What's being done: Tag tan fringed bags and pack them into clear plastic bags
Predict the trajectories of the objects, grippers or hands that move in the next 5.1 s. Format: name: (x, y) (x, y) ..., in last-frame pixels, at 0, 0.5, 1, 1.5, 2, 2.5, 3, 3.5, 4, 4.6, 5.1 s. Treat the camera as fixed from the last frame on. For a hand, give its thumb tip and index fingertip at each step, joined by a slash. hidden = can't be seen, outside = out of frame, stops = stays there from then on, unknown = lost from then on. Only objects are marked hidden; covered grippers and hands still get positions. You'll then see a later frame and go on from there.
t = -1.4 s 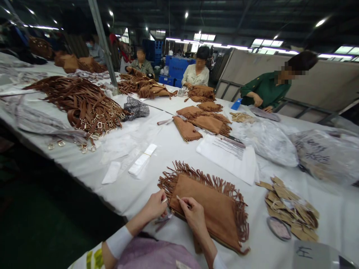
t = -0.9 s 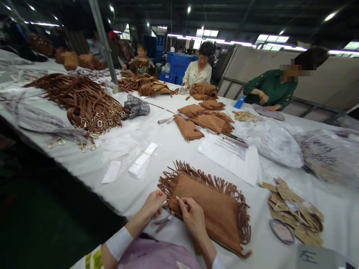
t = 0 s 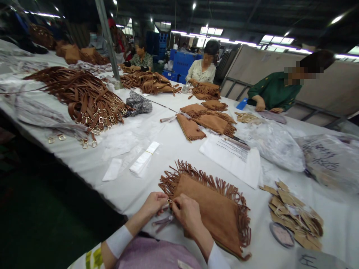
brown paper hang tag with string: (187, 233) hidden hidden hidden hidden hidden hidden (171, 192) (163, 187) (155, 182) (155, 182)
left hand: (170, 199)/(169, 199) (170, 203)/(169, 206) (167, 184)/(168, 189) (173, 195)/(171, 193) (173, 194)/(171, 198) (171, 194)/(170, 196) (172, 194)/(168, 199) (170, 193)/(170, 185) (174, 193)/(175, 189) (161, 164)/(161, 162) (171, 197)/(172, 215)
right hand: (175, 201)/(175, 207) (171, 200)/(172, 207) (173, 195)/(170, 201) (173, 192)/(171, 198) (175, 191)/(172, 197) (174, 192)/(173, 198) (174, 191)/(174, 197) (177, 196)/(176, 190) (173, 196)/(169, 195) (195, 231)/(198, 218) (206, 216)/(203, 208)

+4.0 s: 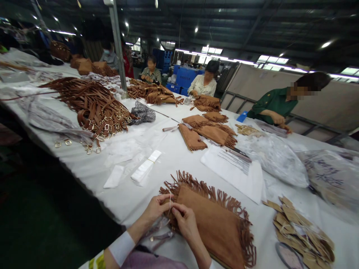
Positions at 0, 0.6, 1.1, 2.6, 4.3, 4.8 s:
tan fringed suede bag: (209, 220) (206, 223) (209, 220) (211, 230) (320, 188) (246, 231)
brown paper hang tag with string: (163, 197) (155, 191) (155, 191) (155, 191) hidden hidden
left hand: (174, 203)/(175, 199) (163, 173)/(162, 170) (171, 208)/(172, 227) (176, 205)/(170, 206) (215, 163)/(216, 137) unknown
right hand: (173, 207)/(169, 205) (195, 246)/(198, 233) (207, 230)/(203, 221) outside unknown

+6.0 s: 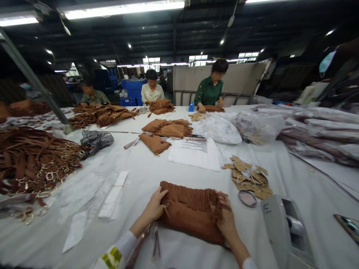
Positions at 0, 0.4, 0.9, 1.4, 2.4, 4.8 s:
tan fringed suede bag: (191, 213) (188, 212) (189, 208) (189, 206) (188, 205) (182, 212)
brown paper hang tag with string: hidden (181, 213) (172, 211) stops
left hand: (167, 202)/(168, 190) (180, 218)/(179, 203) (149, 215)/(157, 202) (141, 241)/(151, 240) (172, 230)/(176, 225) unknown
right hand: (212, 202)/(213, 191) (188, 216)/(186, 203) (192, 229)/(187, 216) (189, 226)/(185, 213) (186, 233)/(181, 217) unknown

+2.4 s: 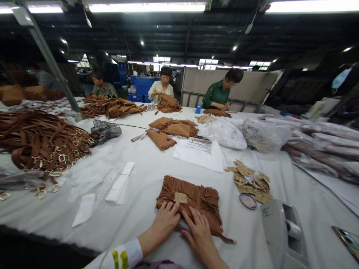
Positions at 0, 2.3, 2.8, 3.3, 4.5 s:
tan fringed suede bag: (189, 202) (182, 209) stops
brown paper hang tag with string: (181, 198) (181, 198) (181, 198) (181, 198) (173, 206)
small translucent tissue sheet: (254, 180) hidden (246, 160) (243, 169) (185, 201)

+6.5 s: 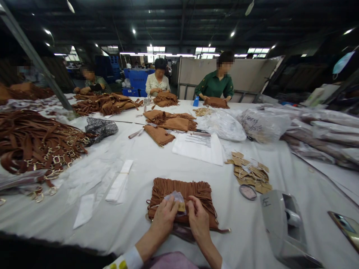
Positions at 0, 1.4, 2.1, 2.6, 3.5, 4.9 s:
clear plastic bag with printed text: (197, 146) (197, 146) (197, 146) (197, 146) (196, 144) (187, 148)
left hand: (170, 210)/(177, 201) (169, 212)/(166, 193) (153, 201)/(145, 191) (164, 167)/(162, 159) (188, 148)/(186, 147) (166, 135)/(164, 142)
right hand: (189, 201)/(188, 198) (253, 199)/(255, 195) (244, 193)/(247, 187) (211, 163)/(210, 165) (202, 146)/(203, 151) (215, 151)/(219, 159)

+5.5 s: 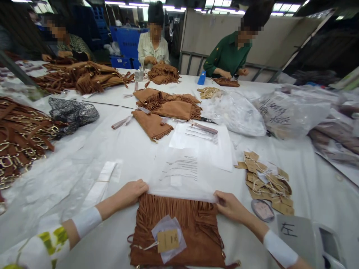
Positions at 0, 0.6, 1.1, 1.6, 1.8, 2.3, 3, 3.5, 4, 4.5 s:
tan fringed suede bag: (178, 230) (178, 230) (178, 230) (178, 230) (178, 230) (178, 230) (178, 230) (176, 217) (172, 240) (177, 197)
clear plastic bag with printed text: (182, 172) (178, 176) (176, 183) (175, 192) (177, 199) (174, 214) (179, 212) (177, 209) (173, 238) (177, 207)
left hand: (143, 192)/(144, 195) (140, 204)/(135, 202) (136, 211)/(131, 215) (136, 221)/(125, 229) (130, 241)/(124, 253) unknown
right hand: (217, 204)/(217, 206) (209, 207)/(214, 208) (214, 215)/(217, 219) (212, 229)/(219, 231) (217, 233)/(225, 239) outside/(230, 263) outside/(221, 259) (217, 258)/(216, 258) unknown

